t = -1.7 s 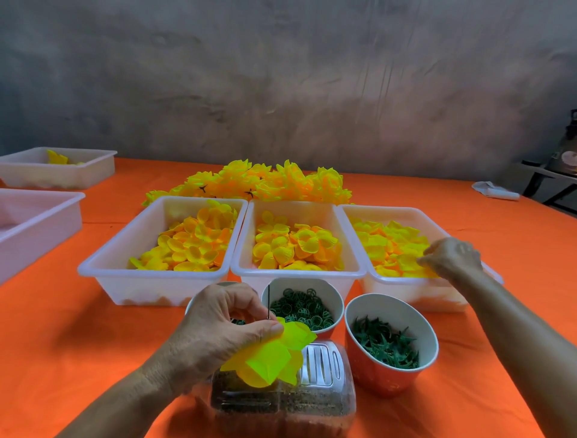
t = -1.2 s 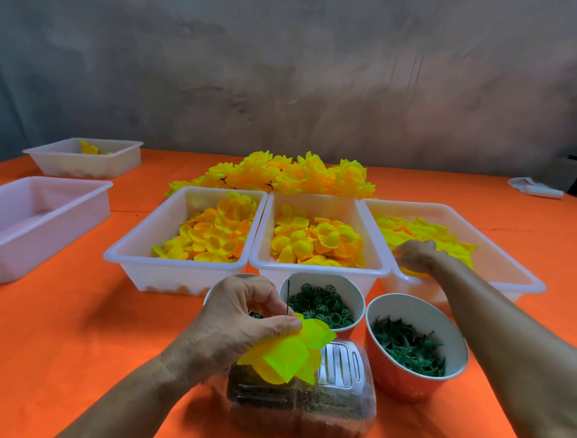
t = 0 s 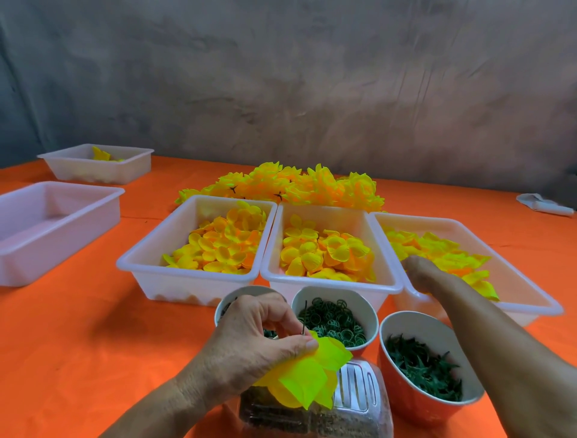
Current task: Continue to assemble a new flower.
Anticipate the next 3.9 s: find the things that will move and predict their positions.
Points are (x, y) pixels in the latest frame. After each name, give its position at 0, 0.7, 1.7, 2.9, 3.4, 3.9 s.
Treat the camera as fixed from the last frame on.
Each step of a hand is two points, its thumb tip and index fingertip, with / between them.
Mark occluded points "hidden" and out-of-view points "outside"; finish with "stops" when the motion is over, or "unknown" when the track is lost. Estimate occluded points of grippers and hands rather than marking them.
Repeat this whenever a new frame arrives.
yellow-green petal layer: hidden (429, 230) (357, 253) (315, 298) (337, 277) (319, 283)
right hand: (404, 276)/(403, 277) (423, 234)/(423, 232) (339, 240)/(339, 240) (313, 285)/(301, 272) (334, 291)/(327, 259) (317, 295)/(323, 289)

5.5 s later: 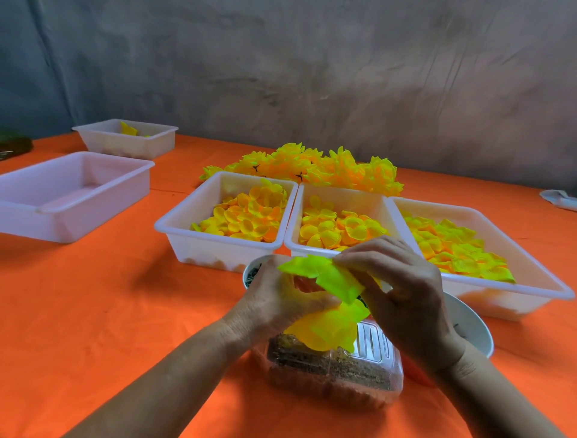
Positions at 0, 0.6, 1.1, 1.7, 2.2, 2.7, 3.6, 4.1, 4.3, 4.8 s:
yellow-green petal layer: (325, 274) (336, 253) (343, 255) (337, 256) (330, 271) (329, 284) (326, 290) (326, 293) (326, 295) (324, 303)
left hand: (336, 300)/(340, 287) (345, 298)/(336, 293) (340, 297)/(335, 293) (344, 298)/(336, 297) (343, 301)/(331, 294) (321, 301)/(324, 277) (327, 283)/(325, 263) (325, 286)/(332, 266) (323, 291)/(335, 274) (318, 300)/(327, 288)
right hand: (341, 263)/(332, 260) (342, 254)/(323, 255) (351, 265)/(330, 256) (341, 267)/(331, 256) (351, 258)/(335, 252) (349, 273)/(339, 277) (334, 290)/(331, 284) (342, 293)/(334, 290) (341, 295)/(330, 293) (338, 303)/(328, 305)

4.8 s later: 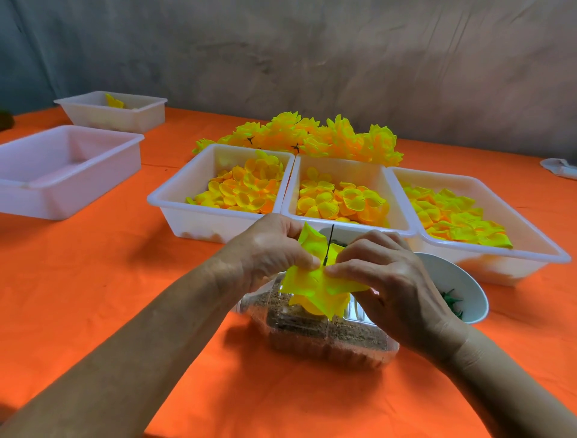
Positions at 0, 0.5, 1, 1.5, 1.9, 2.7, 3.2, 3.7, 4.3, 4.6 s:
yellow fabric rose: (321, 298) (324, 289) (320, 293) (326, 285) (327, 285) (327, 284) (327, 287) (326, 290) stops
yellow-green petal layer: (322, 269) (326, 269) (324, 284) hidden hidden hidden hidden hidden hidden hidden
green star-shaped plastic calyx: hidden hidden hidden hidden hidden (430, 269) (356, 224) (330, 231) stops
left hand: (316, 267)/(325, 255) (318, 259)/(308, 229) (337, 261)/(329, 259) (328, 266)/(324, 265) (329, 267)/(326, 263) (328, 267)/(323, 265) (329, 265)/(323, 264) (329, 263)/(323, 261) stops
right hand: (337, 268)/(326, 271) (357, 243)/(345, 258) (329, 274)/(322, 266) (418, 254)/(414, 247) (428, 298)/(432, 303) (430, 275)/(441, 274) (358, 222)/(356, 219) (335, 230)/(329, 223) (329, 228)/(329, 221) (338, 229)/(334, 227)

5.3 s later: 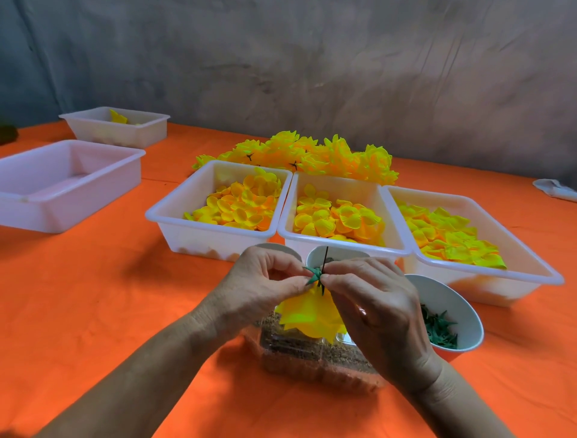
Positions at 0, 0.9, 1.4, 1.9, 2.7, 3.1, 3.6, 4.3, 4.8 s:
green star-shaped plastic calyx: (316, 275) (318, 282) (317, 283) (317, 283) (315, 287) (317, 287) (317, 288) hidden hidden
left hand: (311, 283)/(313, 282) (318, 268)/(314, 280) (314, 271)/(311, 281) (316, 273)/(313, 286) (318, 279)/(314, 271) (329, 295)/(320, 282) (319, 296)/(314, 285) (334, 269)/(322, 273) (340, 272)/(322, 275)
right hand: (332, 273)/(326, 280) (317, 280)/(318, 276) (315, 283)/(320, 282) (308, 285)/(314, 276) (309, 285)/(312, 284) (313, 288)/(317, 289) (315, 285)/(317, 280) (309, 279)/(318, 288) (304, 285)/(309, 288)

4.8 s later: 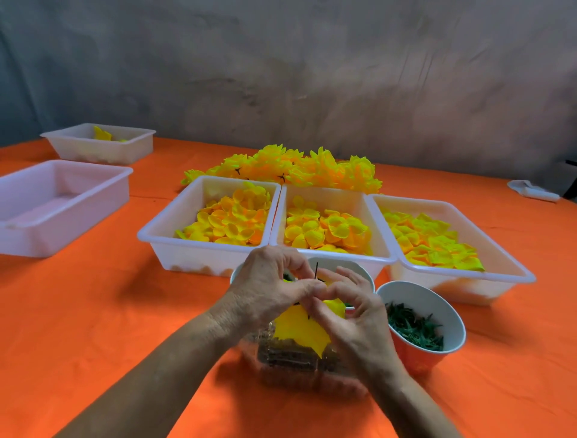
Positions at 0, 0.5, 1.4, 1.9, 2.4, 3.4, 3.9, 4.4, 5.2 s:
yellow fabric rose: (307, 325) (310, 321) (300, 322) (293, 321) (292, 321) (304, 313) (308, 287) (343, 222) (335, 227)
green star-shaped plastic calyx: hidden (310, 300) hidden hidden hidden (309, 296) (312, 268) hidden hidden
left hand: (331, 285)/(314, 289) (333, 284)/(313, 288) (329, 281)/(315, 287) (333, 280)/(317, 289) (327, 278)/(313, 288) (281, 271)/(284, 281) (292, 309)/(301, 297) (302, 297)/(312, 287) (331, 209)/(318, 210)
right hand: (298, 299)/(302, 301) (309, 306)/(299, 296) (301, 289)/(316, 310) (303, 286)/(312, 302) (307, 283)/(325, 313) (305, 289)/(309, 297) (309, 258)/(313, 263) (351, 228)/(351, 227) (326, 244)/(326, 236)

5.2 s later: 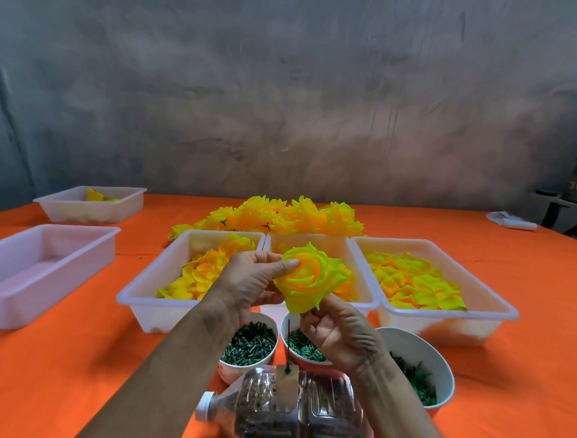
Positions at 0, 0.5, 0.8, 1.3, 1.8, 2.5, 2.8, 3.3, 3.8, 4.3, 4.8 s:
yellow fabric rose: (309, 278) (303, 278) (300, 281) (296, 284) (298, 287) (305, 282) (298, 282) (301, 276) (299, 282) (303, 284) (305, 285)
left hand: (302, 261)/(292, 262) (296, 258)/(292, 259) (297, 257)/(292, 256) (286, 272)/(285, 273) (287, 274)/(282, 271) (282, 275)/(280, 272) (272, 274)/(273, 268) (271, 255)/(267, 259) (281, 266)/(278, 267) (290, 269)/(286, 271) (295, 271)/(286, 273)
right hand: (302, 295)/(302, 288) (304, 297)/(299, 291) (300, 299)/(292, 301) (294, 302)/(292, 308) (295, 304)/(289, 305) (298, 302)/(294, 308) (294, 302)/(288, 302) (299, 295)/(294, 287) (299, 292)/(294, 284) (309, 292)/(302, 288) (305, 295)/(295, 286)

